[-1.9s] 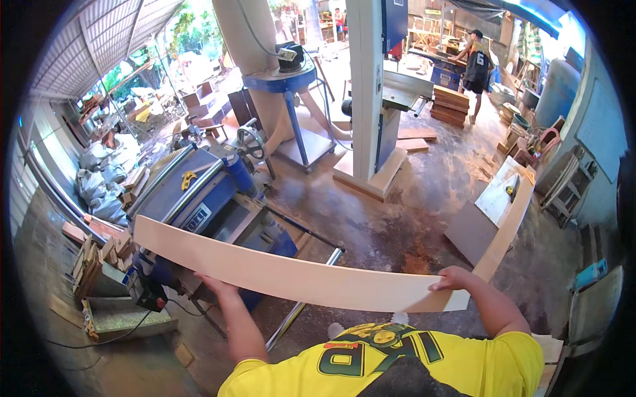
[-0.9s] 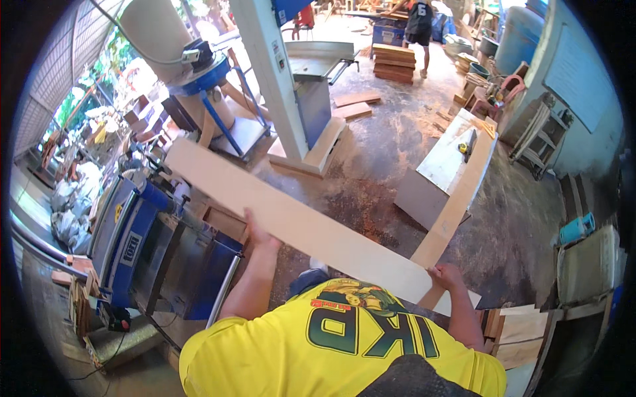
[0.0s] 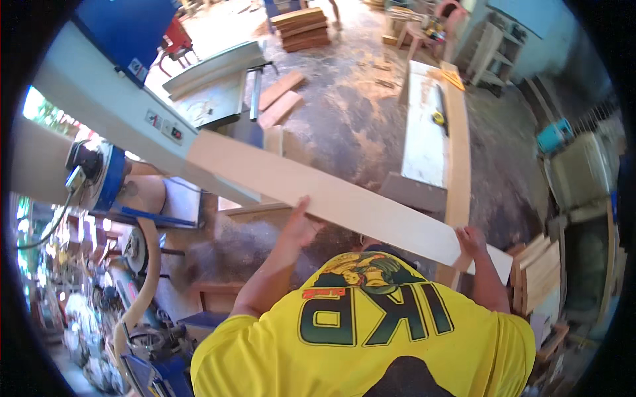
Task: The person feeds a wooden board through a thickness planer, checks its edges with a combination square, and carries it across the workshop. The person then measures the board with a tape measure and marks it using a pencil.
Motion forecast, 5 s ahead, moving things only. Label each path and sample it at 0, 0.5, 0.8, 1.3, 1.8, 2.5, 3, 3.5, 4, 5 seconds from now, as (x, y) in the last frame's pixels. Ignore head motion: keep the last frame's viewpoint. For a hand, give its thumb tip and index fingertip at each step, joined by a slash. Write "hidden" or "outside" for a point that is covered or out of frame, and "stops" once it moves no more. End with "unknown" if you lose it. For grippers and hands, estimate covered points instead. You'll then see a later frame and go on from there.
long pale wooden board: (358, 210) (341, 117) (341, 86) (333, 44) (323, 31) (287, 28) (302, 36) (337, 57) (358, 77) (359, 65)
yellow and black tape measure: (438, 118) (438, 118) (438, 118) (438, 118) (438, 118) (438, 118) (438, 118) (438, 118) (438, 118) (422, 96)
left hand: (303, 197)/(316, 193) (329, 106)/(335, 110) (332, 76)/(338, 83) (330, 37)/(336, 44) (309, 23)/(314, 30) (283, 26)/(287, 29) (307, 24)/(309, 30) (348, 50)/(345, 54) (415, 109)/(425, 118) (418, 104)/(420, 111)
right hand: (458, 229)/(463, 235) (430, 160)/(434, 173) (424, 138)/(426, 151) (412, 91)/(417, 104) (384, 41)/(392, 49) (328, 18)/(335, 24) (322, 23)/(328, 27) (324, 39)/(323, 40) (341, 36)/(336, 36) (348, 26)/(342, 26)

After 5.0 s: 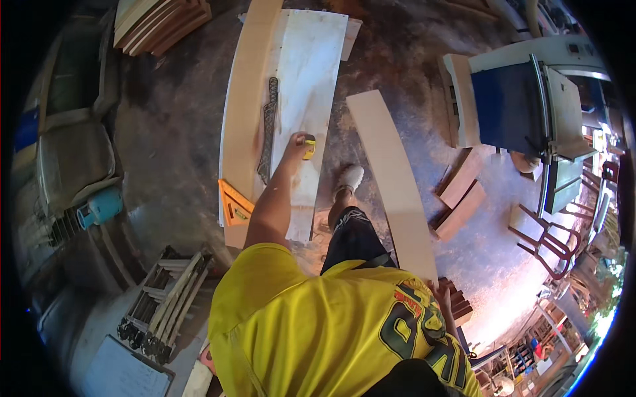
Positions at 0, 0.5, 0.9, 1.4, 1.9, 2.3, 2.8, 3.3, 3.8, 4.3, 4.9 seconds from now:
long pale wooden board: (405, 213) (407, 220) (404, 233) (414, 276) (419, 270) (420, 267) (428, 265) (462, 274) (504, 301) (509, 322) (524, 311)
yellow and black tape measure: (308, 147) hidden hidden hidden (294, 145) (337, 156) (403, 175) (489, 297) (520, 311) (525, 327) (535, 315)
left hand: (313, 141)/(310, 132) (307, 129)/(289, 119) (302, 143)/(286, 135) (360, 139)/(345, 134) (334, 127)/(322, 124) (315, 131)/(303, 129) (408, 152)/(406, 155) (495, 273)/(494, 269) (521, 299)/(518, 297) (524, 322)/(520, 320) (534, 311)/(531, 309)
right hand: (429, 283)/(432, 286) (428, 288)/(428, 290) (422, 285)/(426, 292) (425, 283)/(425, 291) (427, 282)/(425, 288) (428, 280)/(426, 286) (433, 281)/(429, 280) (440, 309)/(435, 303) (455, 321)/(447, 317) (467, 333)/(460, 331) (489, 323)/(482, 320)

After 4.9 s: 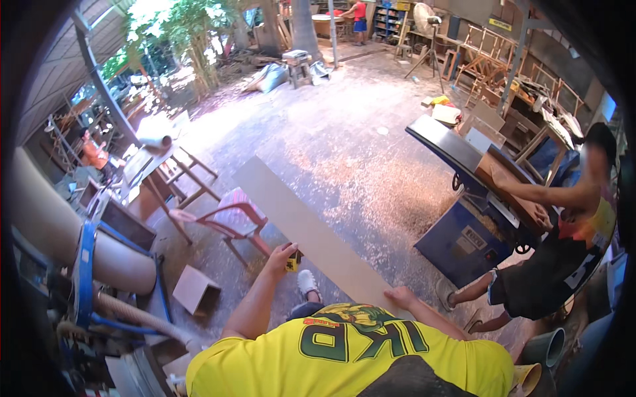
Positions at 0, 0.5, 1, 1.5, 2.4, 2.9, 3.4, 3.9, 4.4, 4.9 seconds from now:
long pale wooden board: (320, 243) (309, 161) (324, 116) (346, 85) (360, 56) (365, 50) (363, 45) (363, 41) (358, 39) (344, 34)
yellow and black tape measure: (293, 260) (281, 153) hidden hidden hidden (333, 46) (340, 42) (346, 39) (339, 39) (331, 40)
white pencil: hidden hidden (257, 158) (285, 111) (322, 57) (335, 42) (341, 38) (346, 36) (337, 37) (329, 38)
left hand: (296, 244)/(301, 245) (282, 142)/(286, 145) (263, 166)/(261, 168) (289, 117)/(285, 119) (315, 78)/(314, 79) (336, 44)/(334, 45) (341, 64)/(339, 65) (348, 38)/(346, 39) (343, 50)/(342, 52) (332, 38)/(332, 40)
right hand: (383, 293)/(388, 296) (349, 191)/(355, 203) (346, 128)/(353, 137) (362, 95)/(366, 101) (369, 56)/(374, 61) (371, 48)/(375, 53) (375, 44)/(378, 47) (373, 40)/(377, 43) (367, 38)/(371, 41) (353, 31)/(356, 32)

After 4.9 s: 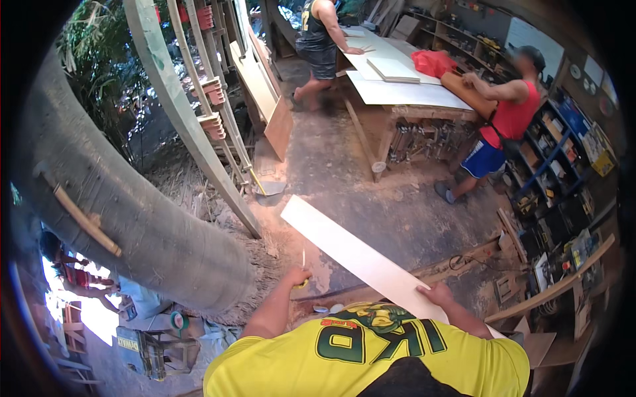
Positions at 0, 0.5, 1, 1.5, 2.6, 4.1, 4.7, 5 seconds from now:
long pale wooden board: (376, 272) (338, 168) (296, 91) (275, 44) (284, 24) (289, 15) (294, 20) (295, 19)
yellow and black tape measure: (302, 283) (320, 184) (285, 92) (264, 43) (265, 27) (266, 41) (273, 30) (273, 29)
white pencil: (303, 261) hidden hidden hidden hidden (265, 39) (273, 27) (272, 26)
left hand: (312, 276)/(308, 277) (323, 169)/(323, 173) (288, 85)/(288, 86) (269, 40)/(267, 41) (269, 24)/(267, 24) (268, 41)/(266, 40) (276, 30)/(275, 29) (275, 29)/(274, 28)
right hand: (419, 289)/(430, 293) (381, 189)/(387, 194) (327, 112)/(330, 116) (292, 56)/(295, 64) (291, 14)/(289, 19) (292, 16)/(292, 20) (296, 21)/(294, 23) (297, 20)/(295, 23)

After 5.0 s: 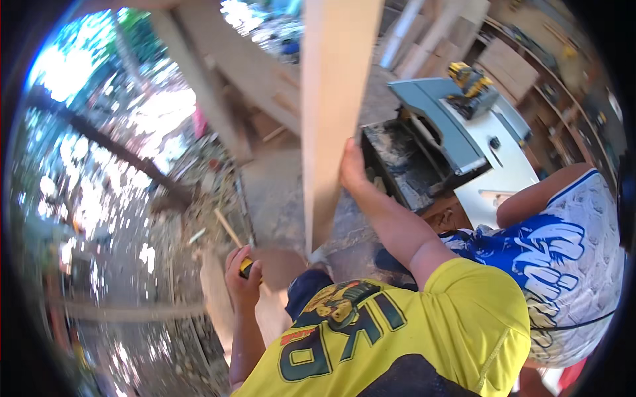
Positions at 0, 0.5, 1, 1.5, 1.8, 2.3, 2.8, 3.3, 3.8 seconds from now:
long pale wooden board: (333, 114) (301, 42) (301, 32) (338, 18) (365, 19) (410, 32) (434, 45) (441, 58) (450, 67)
yellow and black tape measure: (248, 268) (276, 69) (285, 58) (326, 37) (353, 36) (397, 41) (427, 57) (439, 67) (449, 79)
white pencil: (230, 230) (273, 44) hidden hidden hidden hidden hidden hidden hidden
left hand: (260, 263)/(250, 248) (282, 67)/(285, 61) (293, 61)/(291, 59) (332, 40)/(333, 37) (358, 39)/(360, 36) (400, 44)/(402, 44) (425, 59)/(429, 59) (435, 68)/(439, 69) (444, 77)/(449, 81)
right hand: (350, 137)/(334, 141) (321, 89)/(319, 93) (313, 52)/(315, 55) (344, 37)/(349, 40) (368, 38)/(375, 42) (406, 49)/(413, 53) (422, 61)/(428, 64) (430, 74)/(434, 78) (436, 81)/(440, 86)

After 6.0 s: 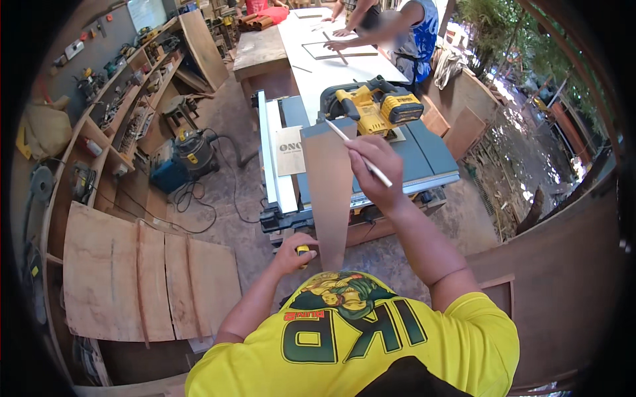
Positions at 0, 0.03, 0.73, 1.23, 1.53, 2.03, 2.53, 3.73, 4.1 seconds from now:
yellow and black tape measure: (302, 253) (300, 254) (312, 253) (309, 249) (304, 250) (308, 225) hidden (308, 236) (307, 234)
white pencil: (359, 153) (358, 158) (315, 228) (318, 229) (312, 231) (314, 201) (325, 187) (320, 217) (324, 212)
left hand: (314, 255)/(317, 244) (312, 256)/(314, 245) (306, 237)/(300, 215) (314, 238)/(309, 217) (302, 247)/(308, 227) (245, 384)/(303, 376) (226, 356)/(246, 334) outside (292, 241)/(292, 214)
right hand: (356, 156)/(353, 149) (355, 161)/(353, 155) (321, 265)/(305, 230) (320, 266)/(306, 231) (316, 269)/(301, 233) (313, 255)/(304, 217) (329, 251)/(323, 214) (316, 260)/(306, 222) (314, 259)/(312, 216)

